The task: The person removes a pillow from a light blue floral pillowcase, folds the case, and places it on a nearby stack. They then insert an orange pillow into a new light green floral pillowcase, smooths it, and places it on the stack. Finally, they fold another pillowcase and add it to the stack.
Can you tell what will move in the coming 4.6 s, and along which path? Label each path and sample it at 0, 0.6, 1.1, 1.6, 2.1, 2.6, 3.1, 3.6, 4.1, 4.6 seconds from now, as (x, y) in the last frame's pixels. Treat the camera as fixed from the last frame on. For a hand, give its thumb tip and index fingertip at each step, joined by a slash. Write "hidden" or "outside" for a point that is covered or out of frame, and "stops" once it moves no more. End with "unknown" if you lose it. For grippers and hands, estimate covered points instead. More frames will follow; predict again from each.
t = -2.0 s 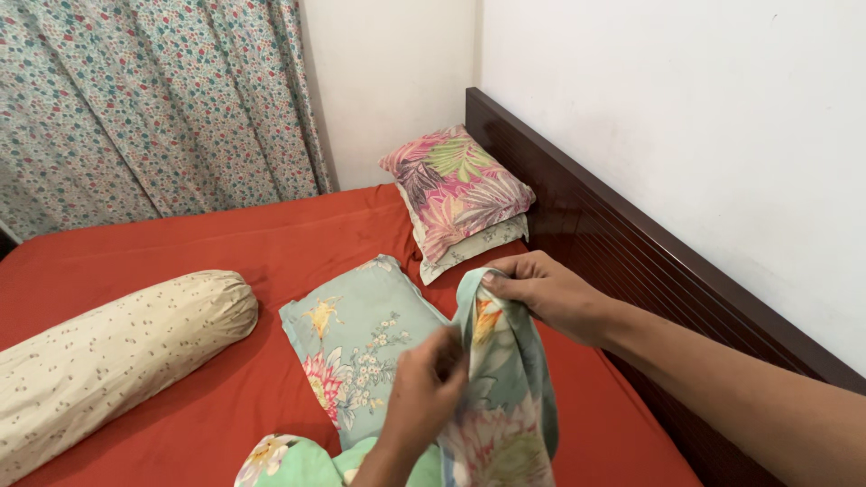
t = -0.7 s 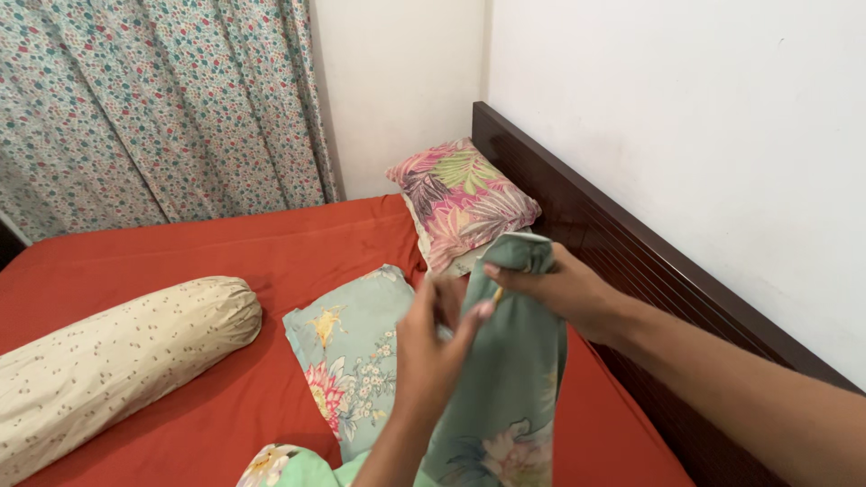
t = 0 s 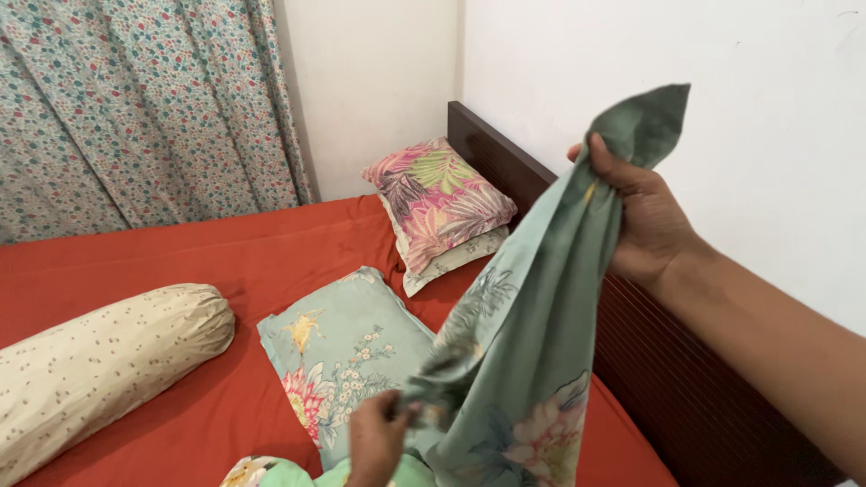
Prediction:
light blue floral pillowcase: (539, 318) (482, 384) (472, 362) (491, 346) (492, 428) (441, 442) (365, 375) (363, 366) (425, 407) (409, 325)
left hand: (415, 405)/(406, 402) (469, 336)/(443, 301) (438, 257)/(457, 254) (296, 224)/(333, 256) (388, 362)/(417, 375) (296, 347)/(303, 367) (334, 224)/(356, 246) (259, 205)/(301, 218) (237, 307)/(255, 324) (258, 280)/(285, 289)
right hand: (595, 147)/(580, 169) (528, 287)/(514, 283) (470, 392)/(484, 379) (573, 262)/(556, 288) (562, 340)/(558, 375) (633, 379)/(636, 389) (490, 348)/(502, 373) (476, 353)/(462, 375) (559, 363)/(569, 361) (601, 220)/(590, 237)

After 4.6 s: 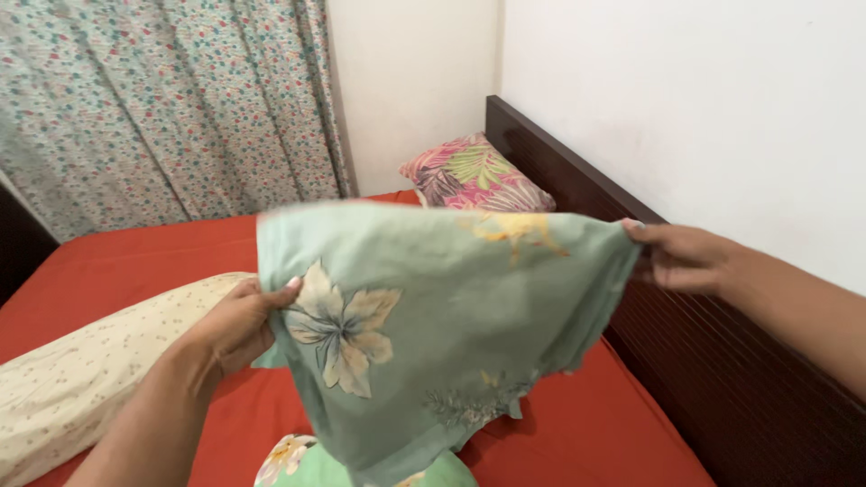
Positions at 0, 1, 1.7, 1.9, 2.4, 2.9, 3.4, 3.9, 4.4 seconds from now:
light blue floral pillowcase: (433, 318) (455, 320) (454, 344) (439, 358) (441, 410) (427, 283) (438, 416) outside outside
left hand: (293, 269)/(316, 278) (255, 329)/(257, 295) (402, 284)/(410, 275) (462, 296)/(438, 284) (330, 341)/(347, 330) (251, 275)/(339, 307) (354, 384)/(353, 377) outside/(102, 481) unknown
right hand: (632, 218)/(620, 235) (639, 238)/(625, 218) (530, 253)/(510, 265) (474, 242)/(455, 271) (535, 369)/(539, 355) (536, 241)/(480, 256) (493, 326)/(498, 342) (346, 403)/(322, 352) outside

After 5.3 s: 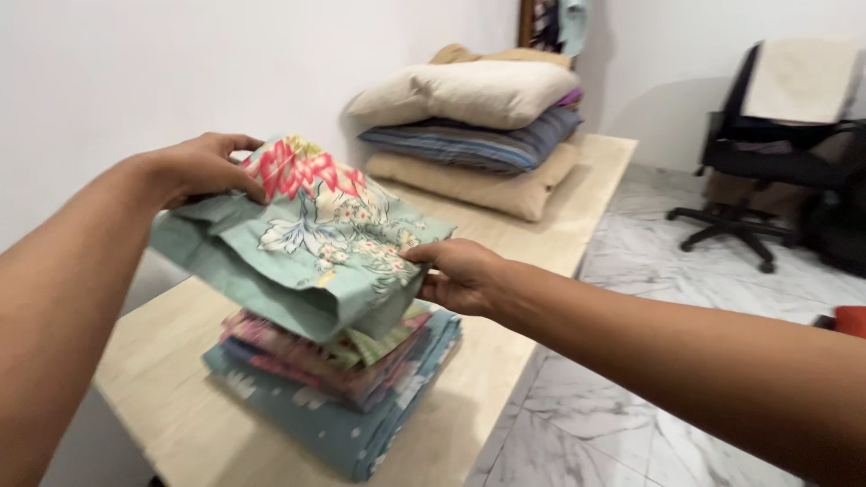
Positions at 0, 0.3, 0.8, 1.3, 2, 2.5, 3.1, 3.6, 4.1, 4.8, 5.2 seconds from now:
light blue floral pillowcase: (309, 237) (321, 304) (334, 325) stops
mint green floral pillow: outside outside outside outside outside outside hidden outside (806, 293) (673, 118) (594, 30)
left hand: (255, 199)/(256, 152) (298, 283)/(284, 248) (582, 299)/(579, 275) outside outside outside outside outside (795, 270)/(812, 263) (634, 99)/(614, 89) outside
right hand: (405, 250)/(402, 256) (415, 349)/(411, 359) (671, 358)/(655, 360) outside unknown

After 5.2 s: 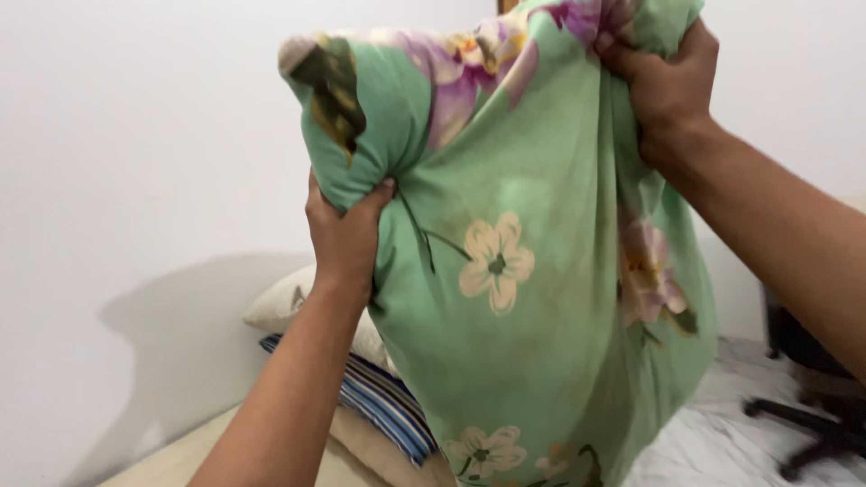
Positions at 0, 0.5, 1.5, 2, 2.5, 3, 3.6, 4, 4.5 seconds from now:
mint green floral pillow: (521, 243) (489, 211) (422, 264) (417, 245) (427, 243) (432, 240) (393, 274) hidden hidden
left hand: (389, 185)/(358, 151) (354, 105)/(322, 88) (306, 200)/(299, 242) (298, 149)/(267, 142) (377, 198)/(357, 198) (383, 207)/(360, 205) (270, 423)/(238, 433) unknown

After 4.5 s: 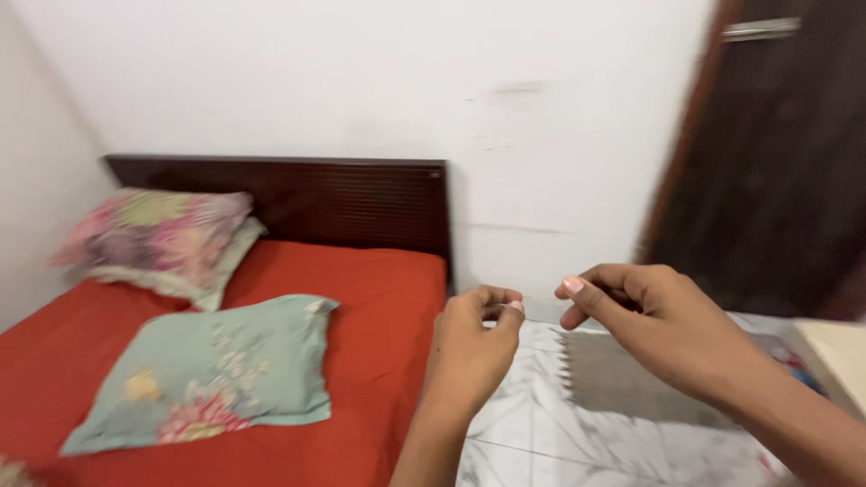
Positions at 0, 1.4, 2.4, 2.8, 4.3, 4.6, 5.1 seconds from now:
light blue floral pillowcase with pillow inside: (216, 372) (216, 372) (180, 396) (191, 360) (261, 258) (259, 263) (249, 271)
left hand: (516, 304)/(514, 301) (246, 471)/(254, 472) (244, 455)/(257, 455) (217, 430)/(215, 436) (245, 245)/(219, 236) (275, 265)/(265, 234) (268, 247)/(263, 226)
right hand: (565, 292)/(576, 318) (312, 298)/(317, 310) (271, 332)/(283, 332) (253, 303)/(266, 302) (283, 236)/(268, 238) (304, 234)/(303, 241) (311, 237)/(301, 242)

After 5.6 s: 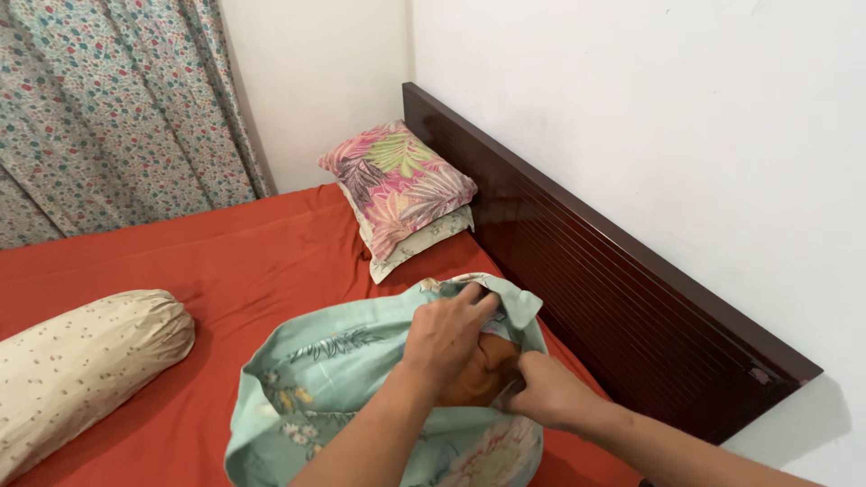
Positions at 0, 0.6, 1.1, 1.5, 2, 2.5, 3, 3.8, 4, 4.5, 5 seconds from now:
light blue floral pillowcase with pillow inside: (379, 392) (387, 399) (396, 410) (380, 411) (406, 424) (390, 405) (484, 398) (464, 425) (461, 424) (502, 391) (532, 402)
orange pillow: (484, 375) (481, 372) (466, 405) (463, 397) (477, 425) (480, 408) (560, 345) (531, 365) (521, 360) (516, 327) (552, 337)
left hand: (481, 329)/(486, 309) (480, 313)/(474, 309) (481, 344)/(480, 319) (471, 342)/(485, 319) (460, 350)/(453, 352) (411, 312)/(412, 315) (488, 338)/(457, 317) (397, 435)/(381, 396) (360, 418)/(342, 386) (373, 352)/(377, 356) (404, 350)/(424, 351)
right hand: (503, 401)/(505, 389) (486, 338)/(495, 347) (470, 375)/(476, 361) (471, 378)/(496, 350) (483, 387)/(503, 370) (551, 355)/(520, 351) (617, 305)/(604, 298) (477, 418)/(484, 373) (489, 398)/(500, 362) (525, 357)/(529, 311) (460, 408)/(459, 337)

